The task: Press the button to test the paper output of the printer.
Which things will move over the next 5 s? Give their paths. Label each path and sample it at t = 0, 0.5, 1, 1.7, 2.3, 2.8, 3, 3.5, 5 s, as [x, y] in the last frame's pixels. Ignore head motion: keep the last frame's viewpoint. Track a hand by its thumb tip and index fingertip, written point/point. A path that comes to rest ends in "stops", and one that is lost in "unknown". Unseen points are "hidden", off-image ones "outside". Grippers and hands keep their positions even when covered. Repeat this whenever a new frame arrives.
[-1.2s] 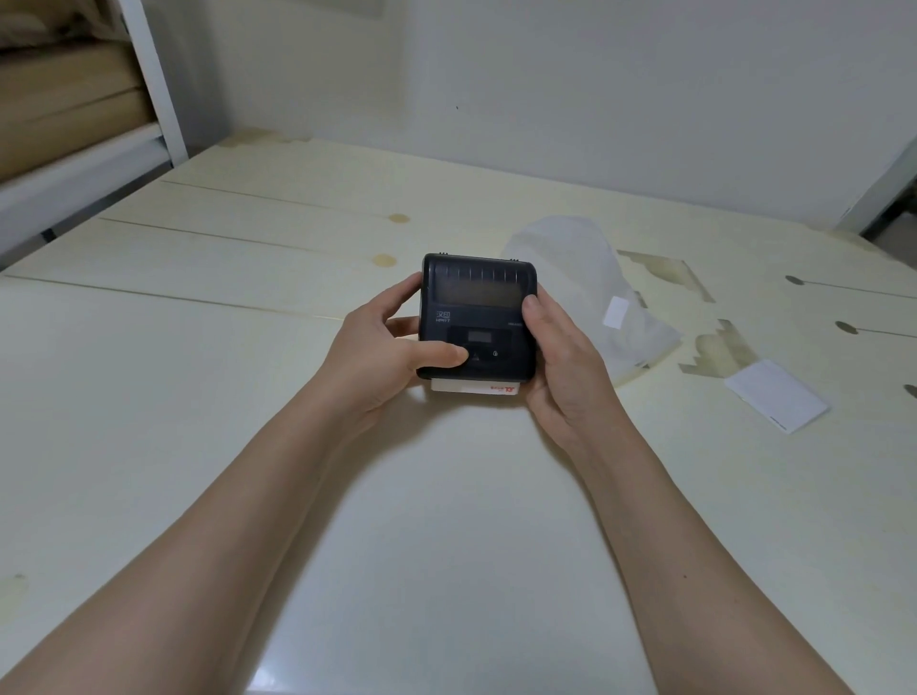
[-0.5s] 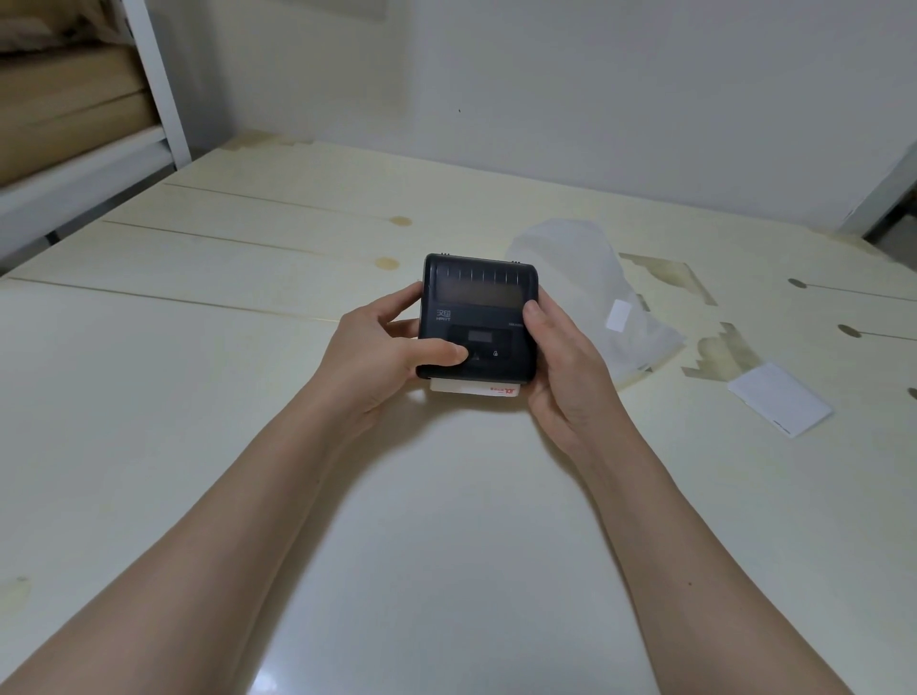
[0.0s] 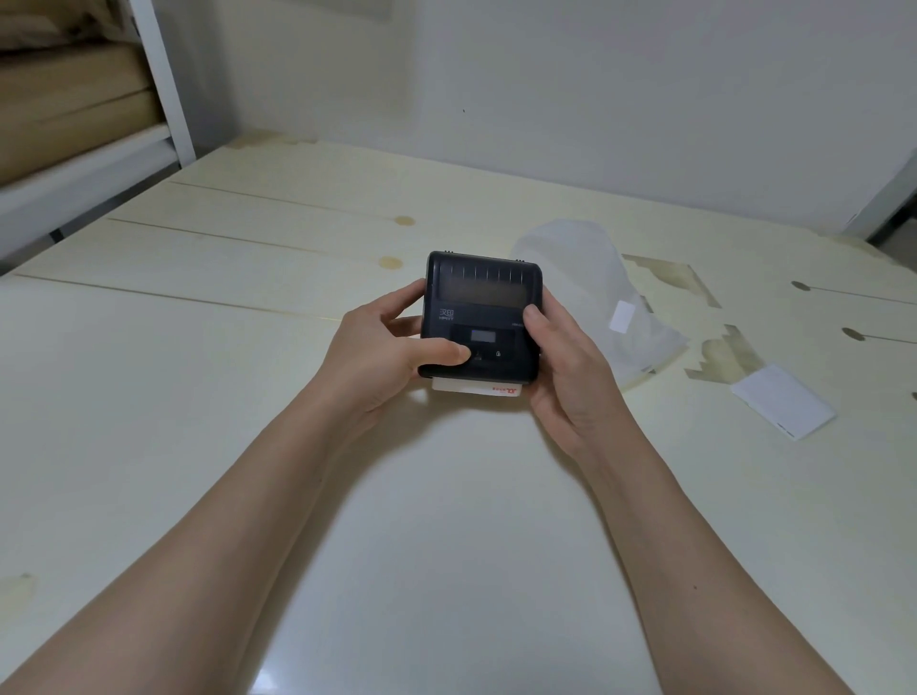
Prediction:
black portable printer: [481, 317] [481, 315] [486, 312] [484, 312] [485, 311] [484, 297] [485, 293] [484, 291] [439, 278]
left hand: [463, 360]/[445, 279] [463, 359]/[447, 276] [466, 353]/[450, 269] [464, 354]/[447, 270] [464, 354]/[448, 274] [456, 324]/[432, 269] [455, 315]/[429, 267] [455, 309]/[428, 265] [416, 281]/[390, 270]
right hand: [521, 309]/[503, 279] [500, 352]/[498, 277] [504, 352]/[503, 277] [502, 351]/[505, 276] [500, 350]/[497, 280] [557, 282]/[500, 273] [569, 279]/[507, 269] [572, 284]/[510, 272] [548, 297]/[516, 297]

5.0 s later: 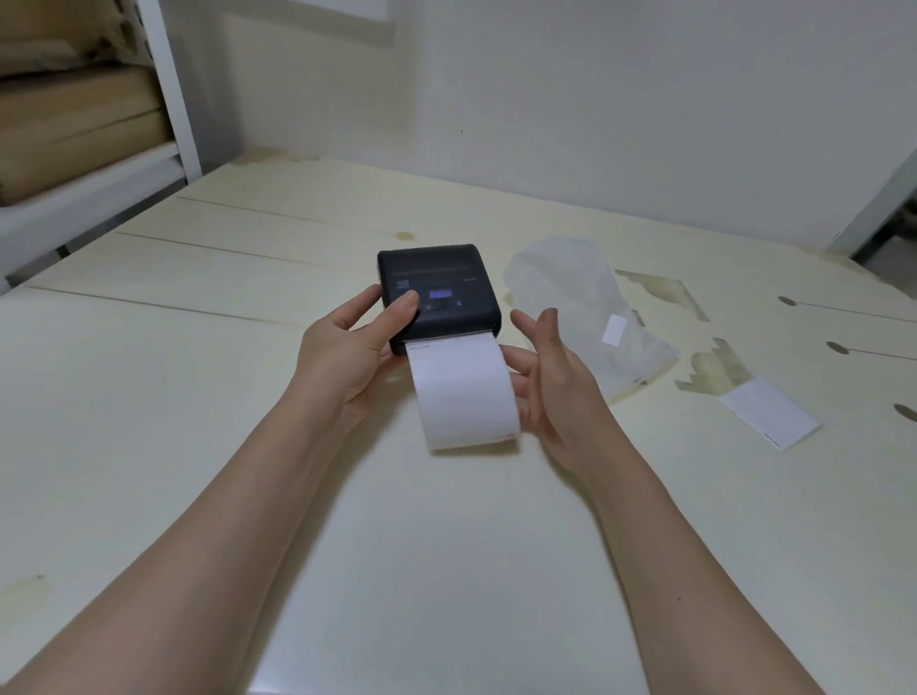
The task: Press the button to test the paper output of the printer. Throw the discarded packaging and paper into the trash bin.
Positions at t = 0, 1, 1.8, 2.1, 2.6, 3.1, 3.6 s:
black portable printer: [438, 292] [429, 324] [429, 324] [429, 324] [429, 324] [429, 324] hidden
translucent plastic packaging bag: [582, 308] [582, 308] [600, 318] [632, 325] [723, 396] outside outside
white paper slip: [769, 413] [769, 413] [725, 355] [641, 379] [714, 442] outside outside
left hand: [417, 295]/[392, 284] [510, 302]/[491, 249] [613, 379]/[608, 384] [639, 406]/[630, 417] [718, 493]/[656, 340] outside outside
right hand: [543, 311]/[512, 310] [659, 361]/[651, 346] [779, 348]/[790, 325] [665, 372]/[695, 344] [742, 440]/[735, 453] outside outside

